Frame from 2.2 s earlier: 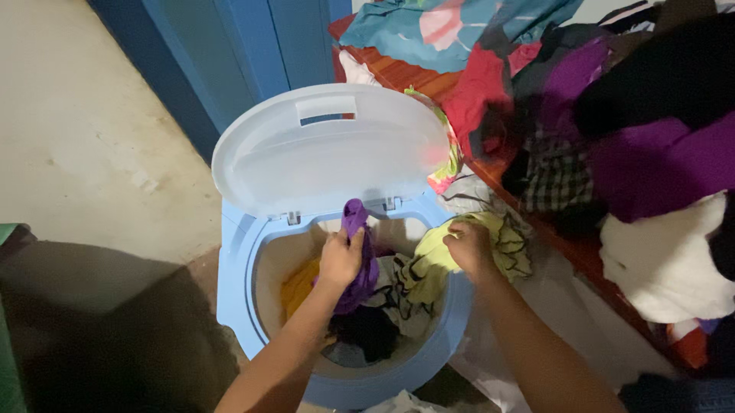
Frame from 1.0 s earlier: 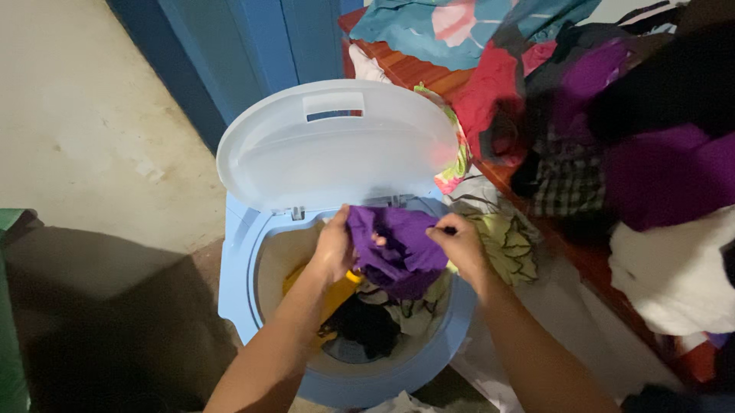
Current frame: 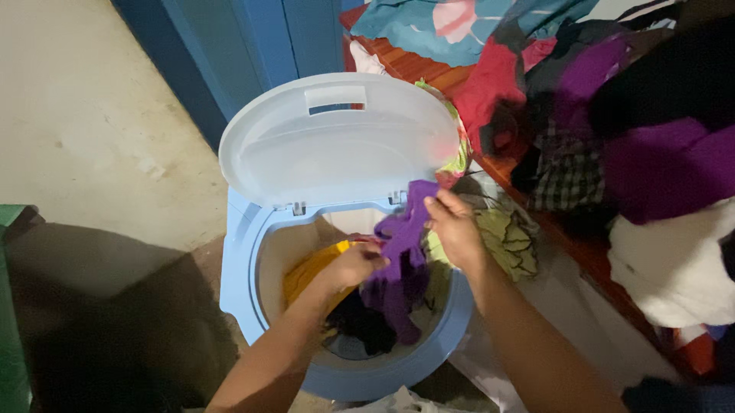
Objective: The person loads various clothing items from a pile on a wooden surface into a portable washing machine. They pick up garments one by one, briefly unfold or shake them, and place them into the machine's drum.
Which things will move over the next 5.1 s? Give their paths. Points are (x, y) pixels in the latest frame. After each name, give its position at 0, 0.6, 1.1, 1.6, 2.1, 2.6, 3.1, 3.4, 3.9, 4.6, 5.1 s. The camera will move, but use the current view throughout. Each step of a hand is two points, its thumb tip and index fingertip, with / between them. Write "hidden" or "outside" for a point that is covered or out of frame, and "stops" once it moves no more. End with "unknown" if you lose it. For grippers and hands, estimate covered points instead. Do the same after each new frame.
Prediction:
small purple garment: (402, 255) (395, 241) (387, 236) (280, 323) stops
lime-yellow garment with black trim: (491, 243) (491, 243) (491, 243) (491, 243) (461, 247) (441, 253) (416, 261) (415, 257) (356, 277) (385, 255) (403, 263)
left hand: (388, 264)/(386, 258) (364, 231)/(370, 243) (344, 214)/(341, 223) (358, 226)/(355, 220) (364, 229)/(365, 229) (396, 246)/(393, 229) (388, 250)/(383, 246) (368, 241)/(357, 242) (342, 225)/(355, 233) (349, 204)/(377, 212) (385, 207)/(388, 203)
right hand: (427, 200)/(417, 193) (441, 205)/(469, 175) (442, 217)/(466, 184) (456, 219)/(461, 205) (475, 228)/(504, 215) (444, 211)/(446, 211) (438, 194)/(444, 192) (456, 179)/(458, 177) (437, 203)/(428, 186) (408, 279)/(398, 263) (416, 209)/(414, 206)

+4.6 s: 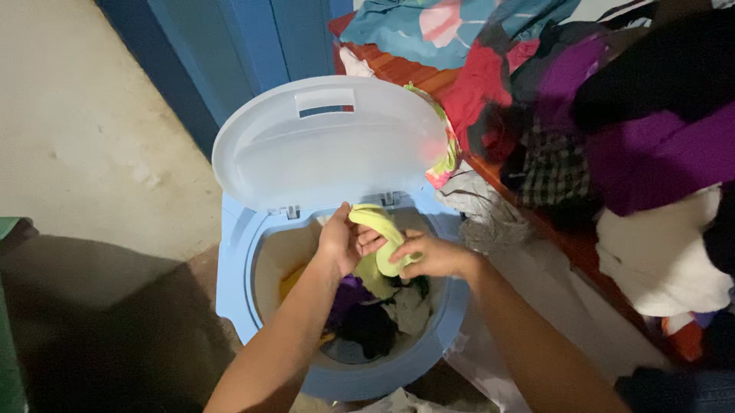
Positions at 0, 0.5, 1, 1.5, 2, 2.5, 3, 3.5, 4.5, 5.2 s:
lime-yellow garment with black trim: (378, 249) (396, 255) (389, 247) (357, 272) (380, 246) (372, 244) (359, 239) (373, 243) (364, 244) (355, 245)
left hand: (343, 206)/(370, 213) (377, 207)/(380, 204) (386, 218)/(392, 215) (373, 244)/(371, 230) (341, 237)/(339, 225) (330, 218)/(325, 229) (339, 200)/(344, 215) (325, 186)/(342, 194) (314, 187)/(336, 180) (256, 195)/(273, 191)
right hand: (403, 277)/(393, 263) (408, 209)/(406, 206) (406, 228)/(398, 182) (412, 209)/(411, 207) (425, 190)/(431, 186) (439, 197)/(442, 184) (435, 199)/(431, 188) (440, 199)/(452, 188) (417, 208)/(453, 159) (461, 211)/(458, 201)

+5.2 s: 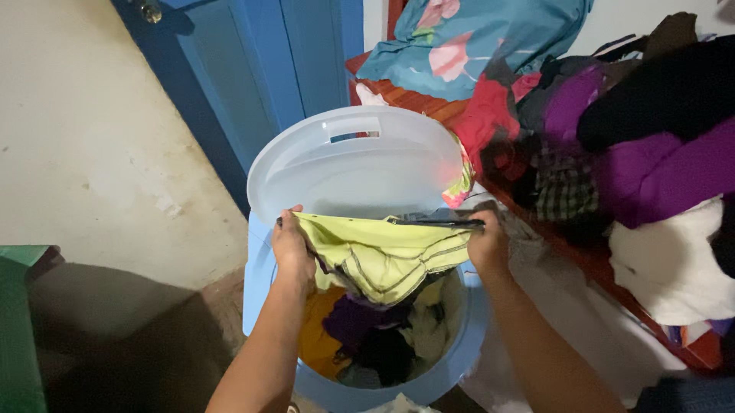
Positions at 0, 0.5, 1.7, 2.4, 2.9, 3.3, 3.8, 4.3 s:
lime-yellow garment with black trim: (385, 255) (415, 264) (415, 256) (376, 322) stops
white-gray garment: (519, 239) (519, 239) (519, 239) (495, 219) (490, 220) (451, 235) (423, 230) (376, 219)
left hand: (286, 212)/(301, 208) (343, 296)/(342, 254) (413, 248)/(412, 231) (390, 239)/(382, 230) (379, 239)/(374, 236) (418, 260)/(407, 231) (400, 226)/(403, 212) (352, 210)/(371, 210)
right hand: (477, 225)/(474, 215) (498, 207)/(478, 216) (426, 249)/(417, 219) (483, 249)/(490, 240) (513, 234)/(519, 232) (466, 222)/(469, 221) (423, 213)/(420, 207) (416, 252)/(420, 229)

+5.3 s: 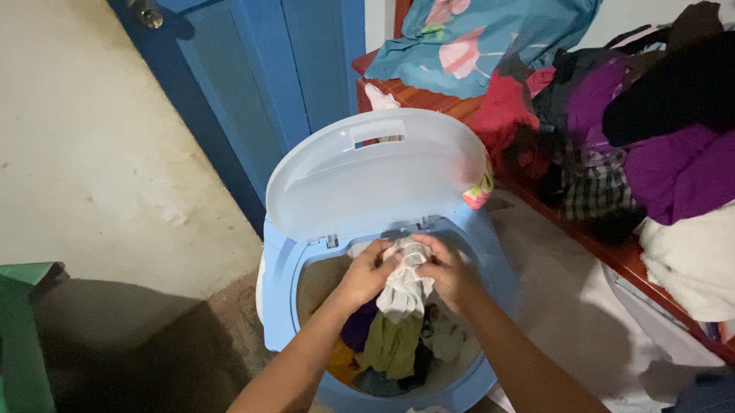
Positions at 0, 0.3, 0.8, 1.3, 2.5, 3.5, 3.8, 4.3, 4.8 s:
white-gray garment: (404, 279) (409, 286) (408, 293) (402, 293) (398, 304) (408, 277) (408, 293) (402, 292) (419, 293)
left hand: (402, 257)/(400, 249) (401, 262)/(398, 253) (406, 267)/(392, 251) (393, 244)/(392, 249) (404, 269)/(398, 262) (366, 260)/(362, 256) (381, 248)/(365, 255) (421, 256)/(426, 249) (414, 291)/(402, 284)
right hand: (417, 269)/(409, 239) (423, 254)/(419, 244) (412, 244)/(406, 239) (423, 260)/(431, 261) (446, 243)/(442, 232) (474, 227)/(460, 224) (463, 233)/(462, 231) (418, 283)/(417, 268) (443, 251)/(437, 237)

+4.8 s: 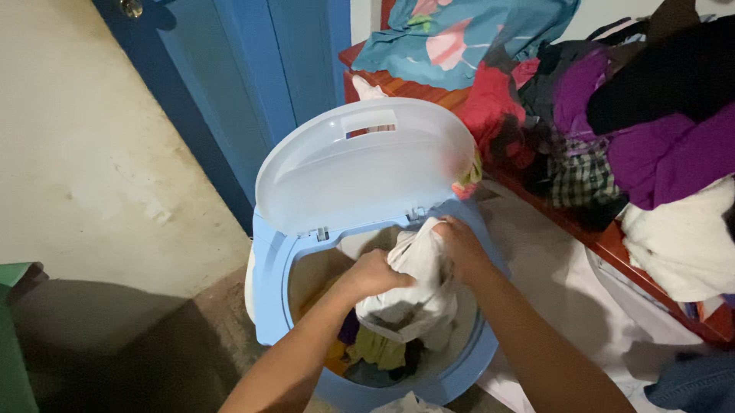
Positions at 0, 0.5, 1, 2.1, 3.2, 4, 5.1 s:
white-gray garment: (413, 285) (409, 279) (390, 268) (405, 254) (411, 253) (393, 284) (392, 289)
left hand: (408, 283)/(396, 276) (409, 275)/(399, 266) (394, 243)/(380, 236) (367, 293)/(360, 290) (398, 288)/(395, 276) (370, 229)/(376, 232) (403, 216)/(408, 214)
right hand: (436, 242)/(430, 229) (442, 217)/(435, 214) (410, 261)/(409, 255) (480, 194)/(478, 194) (435, 208)/(418, 213) (411, 260)/(416, 261) (410, 275)/(409, 276)

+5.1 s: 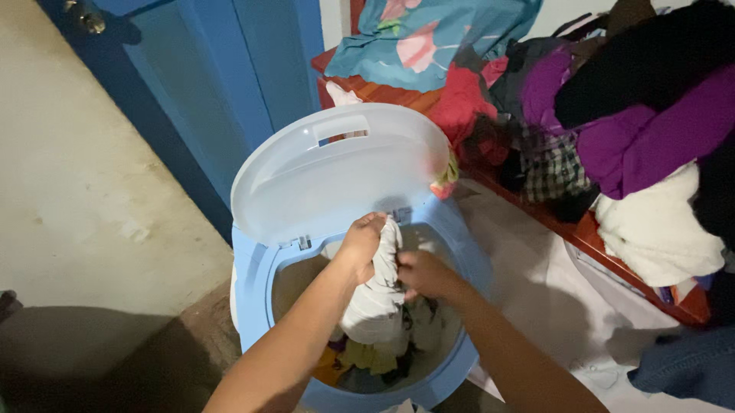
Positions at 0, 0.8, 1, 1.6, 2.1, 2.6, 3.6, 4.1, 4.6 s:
white-gray garment: (378, 293) (411, 253) (405, 259) (387, 274) (401, 263) (380, 275) (371, 272) (372, 274) (380, 308)
left hand: (385, 219)/(390, 217) (399, 244)/(396, 249) (369, 235)/(375, 229) (376, 225)/(393, 232) (370, 273)/(350, 262) (330, 252)/(322, 255) (319, 242)/(316, 241) (327, 246)/(323, 246) (343, 246)/(333, 243)
right hand: (395, 277)/(395, 278) (423, 226)/(414, 235) (435, 217)/(425, 230) (404, 255)/(396, 245) (446, 206)/(444, 201) (455, 219)/(450, 211) (453, 220)/(451, 210) (448, 218)/(445, 213) (463, 216)/(457, 217)

